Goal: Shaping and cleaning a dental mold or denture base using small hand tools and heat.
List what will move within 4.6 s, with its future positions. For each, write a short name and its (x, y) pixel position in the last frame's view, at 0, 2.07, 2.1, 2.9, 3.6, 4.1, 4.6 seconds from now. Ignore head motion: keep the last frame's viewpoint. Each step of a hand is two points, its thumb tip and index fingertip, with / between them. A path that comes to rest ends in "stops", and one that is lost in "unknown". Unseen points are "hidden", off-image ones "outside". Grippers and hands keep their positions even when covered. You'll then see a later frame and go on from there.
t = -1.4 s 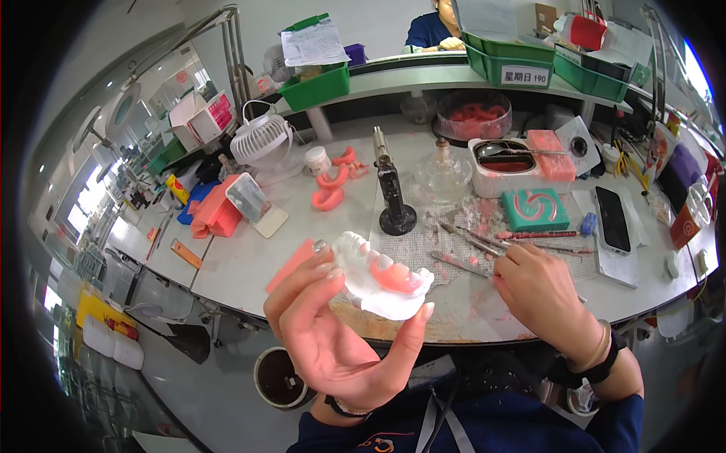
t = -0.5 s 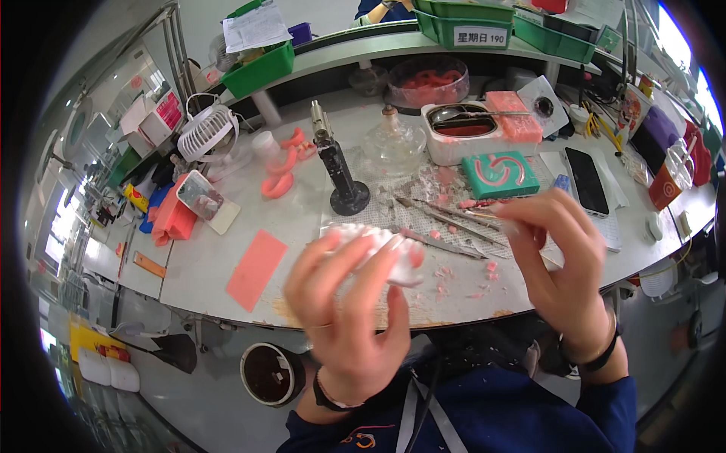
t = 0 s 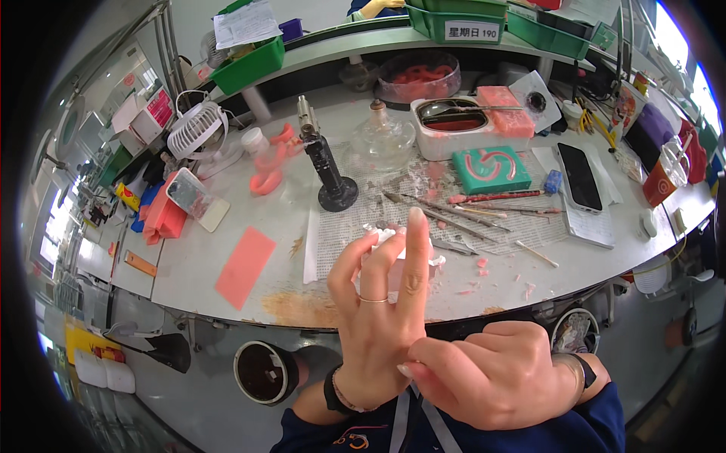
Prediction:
white dental cast with pink wax: (397, 258) (373, 313) (373, 313) (384, 312) (383, 284) (417, 327) (416, 335)
flat metal carving knife: (447, 245) (447, 245) (447, 245) (447, 245) (448, 220) (540, 302) (556, 327)
left hand: (413, 291)/(410, 225) (332, 343)/(415, 300) (333, 343)/(416, 299) (339, 344)/(423, 297) (311, 268)/(381, 226) (418, 342)/(435, 271) (423, 351)/(432, 277)
right hand: (427, 362)/(430, 337) (449, 393)/(427, 394) (451, 392)/(427, 393) (461, 390)/(438, 390) (479, 244)/(475, 235) (543, 308)/(550, 270) (488, 364)/(532, 309)

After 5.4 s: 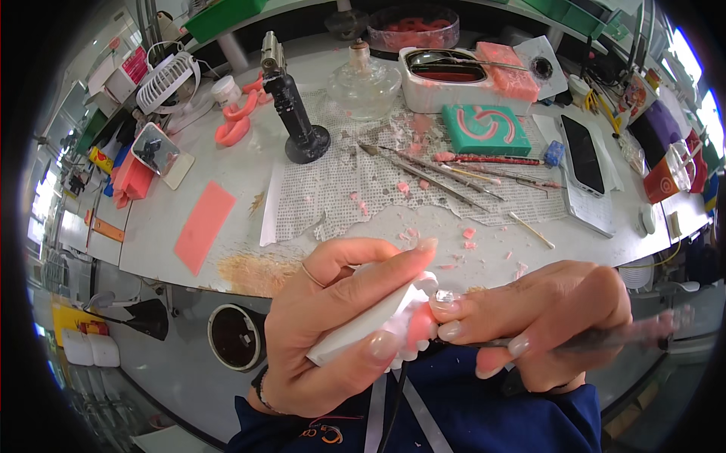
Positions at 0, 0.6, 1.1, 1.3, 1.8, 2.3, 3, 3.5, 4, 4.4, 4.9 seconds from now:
white dental cast with pink wax: (383, 323) (407, 297) (514, 337) (517, 335) (509, 338) (509, 346) (274, 191) (443, 295) (454, 325) (453, 327) (463, 327)
flat metal carving knife: (573, 339) (533, 213) stops
double-ended wax spatula with wrapped grip: (446, 173) (446, 173) (446, 173) (446, 173) (446, 173) (446, 173) (450, 175) (611, 302) (632, 351) (619, 350) (610, 362)
air blow nozzle with hose: hidden hidden (514, 309) (517, 317) (527, 357) (545, 335) hidden hidden hidden hidden hidden
left hand: (397, 345)/(412, 248) (339, 267)/(426, 217) (519, 359)/(523, 338) (521, 351)/(528, 327) (508, 343)/(515, 327) (514, 362)/(518, 345) (191, 181)/(272, 106) (513, 339)/(445, 239) (517, 364)/(462, 269) (514, 358)/(457, 272) (520, 343)/(460, 273)
right hand: (473, 351)/(534, 329) (565, 271)/(591, 244) (505, 328)/(507, 333) (511, 378)/(514, 377) (525, 360)/(535, 373) (544, 335)/(550, 344) (490, 210)/(491, 200) (609, 305)/(621, 270) (567, 386)/(615, 331) (539, 354)/(597, 328) (520, 374)/(553, 354)

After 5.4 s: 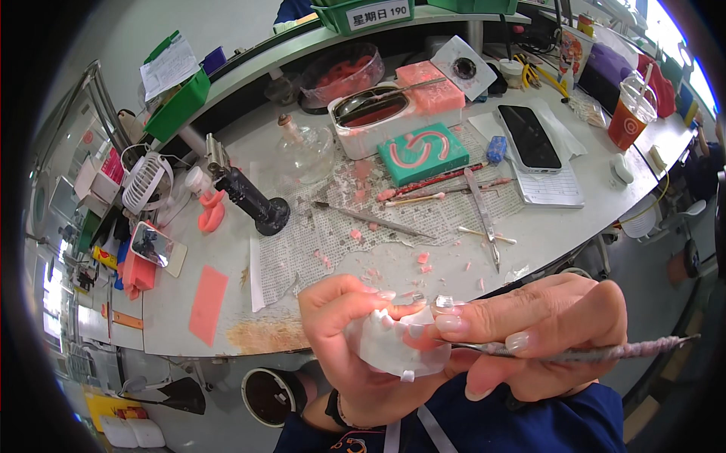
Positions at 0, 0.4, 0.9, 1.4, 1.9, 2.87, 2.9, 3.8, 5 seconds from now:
white dental cast with pink wax: (403, 342) (408, 343) (406, 341) (410, 336) (345, 379) (326, 381) (325, 376) (324, 335) (293, 332)
double-ended wax spatula with wrapped grip: (569, 354) (575, 361) (576, 339) (581, 342) (573, 231) (554, 234) (560, 229) (483, 51) outside
left hand: (476, 353)/(373, 301) (484, 352)/(387, 299) (484, 349)/(387, 298) (491, 361)/(393, 293) (365, 296)/(387, 346) (384, 288)/(356, 341) (386, 289)/(357, 340) (318, 352)/(335, 289) (366, 352)/(237, 325)
right hand: (409, 354)/(450, 328) (396, 348)/(445, 321) (478, 375)/(543, 320) (488, 373)/(546, 312) (583, 242)/(563, 227) (574, 233)/(547, 216) (574, 234)/(548, 216) (472, 55)/(477, 54) (379, 431)/(433, 405)

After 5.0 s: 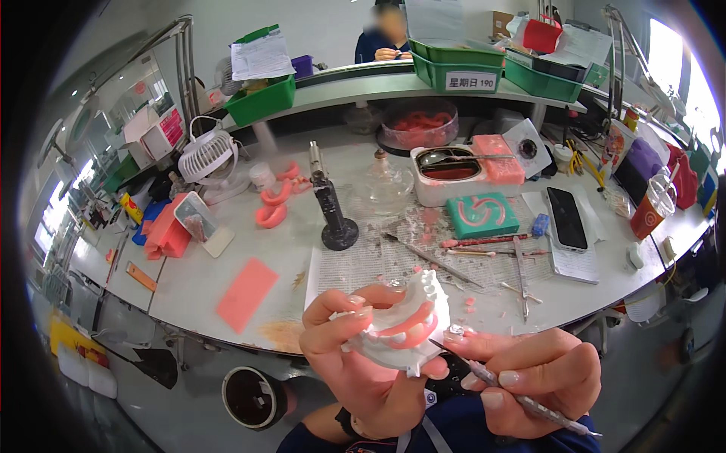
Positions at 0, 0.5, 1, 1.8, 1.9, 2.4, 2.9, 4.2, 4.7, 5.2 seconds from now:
white dental cast with pink wax: (403, 328) (397, 328) (395, 326) (400, 328) (400, 329) (404, 329) (403, 330) (386, 279) (350, 290) (370, 310)
double-ended wax spatula with wrapped grip: (513, 391) (502, 399) (500, 400) (501, 396) (500, 395) (500, 395) (497, 396) (499, 159) (433, 126) (463, 246)
left hand: (448, 352)/(358, 315) (436, 366)/(343, 313) (440, 364)/(336, 313) (457, 353)/(363, 320) (457, 355)/(364, 322) (456, 356)/(365, 320) (456, 361)/(363, 319) (399, 309)/(358, 255) (393, 312)/(335, 257) (406, 352)/(362, 279)
right hand: (473, 399)/(514, 375) (458, 407)/(499, 386) (457, 399)/(501, 378) (462, 396)/(498, 379) (461, 398)/(496, 379) (461, 397)/(500, 378) (457, 396)/(493, 380) (470, 162)/(472, 160) (407, 126)/(403, 133) (443, 236)/(465, 230)

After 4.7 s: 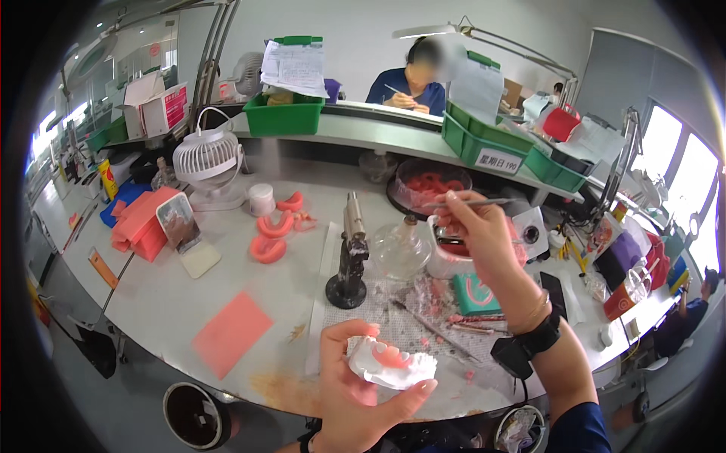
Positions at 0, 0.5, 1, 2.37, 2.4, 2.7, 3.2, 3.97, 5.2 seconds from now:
white dental cast with pink wax: (389, 362) (415, 386) (426, 438) (297, 394) (305, 380) (308, 252) (331, 228) (324, 232) (284, 236)
double-ended wax spatula with wrapped grip: (474, 203) (526, 341) (550, 387) (463, 332) (463, 332) (463, 332) (463, 332) hidden hidden
black butane torch: (353, 255) (353, 255) (353, 255) (353, 255) (353, 255) (364, 236) (459, 257) (415, 327) (406, 334)
left hand: (432, 386)/(374, 325) (445, 422)/(411, 355) outside/(414, 407) (365, 413)/(275, 361) (365, 400)/(274, 344) (332, 292)/(293, 178) (338, 269)/(334, 182) (338, 276)/(318, 168) (344, 271)/(256, 213)
right hand: (451, 196)/(442, 201) (526, 337)/(526, 326) (529, 405)/(537, 379) (393, 297)/(405, 242) (376, 282)/(394, 221) (336, 253)/(345, 227) (459, 196)/(440, 236) (417, 348)/(420, 330) (416, 379)/(395, 325)

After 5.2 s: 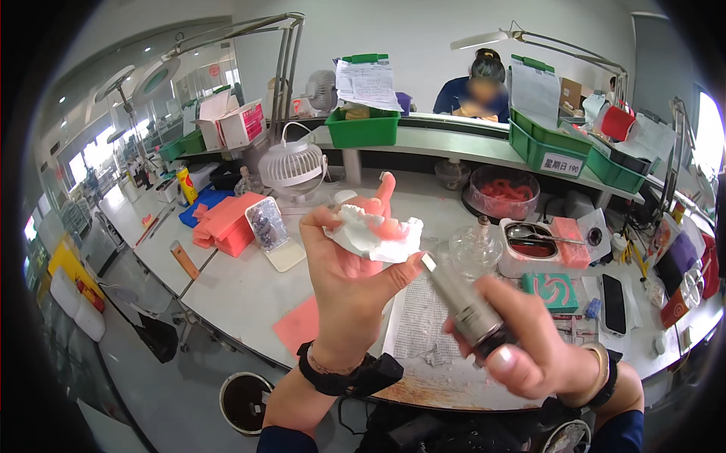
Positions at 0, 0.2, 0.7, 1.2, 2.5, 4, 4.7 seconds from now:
white dental cast with pink wax: (375, 234) (366, 240) (352, 247) (344, 294) (440, 371) (423, 311) (424, 342)
double-ended wax spatula with wrapped grip: hidden hidden hidden hidden hidden (524, 329) (626, 249)
black butane torch: (474, 315) (494, 271) (415, 240) stops
left hand: (424, 264)/(352, 215) (420, 266)/(337, 218) (403, 265)/(323, 222) (403, 307)/(308, 278) (437, 356)/(504, 335) (355, 272)/(474, 267) (373, 342)/(427, 286)
right hand: (479, 351)/(465, 311) (492, 276)/(485, 272) (409, 231)/(406, 229) (482, 291)/(483, 219) (538, 386)/(544, 350) (528, 343)/(531, 334) (618, 252)/(618, 250)

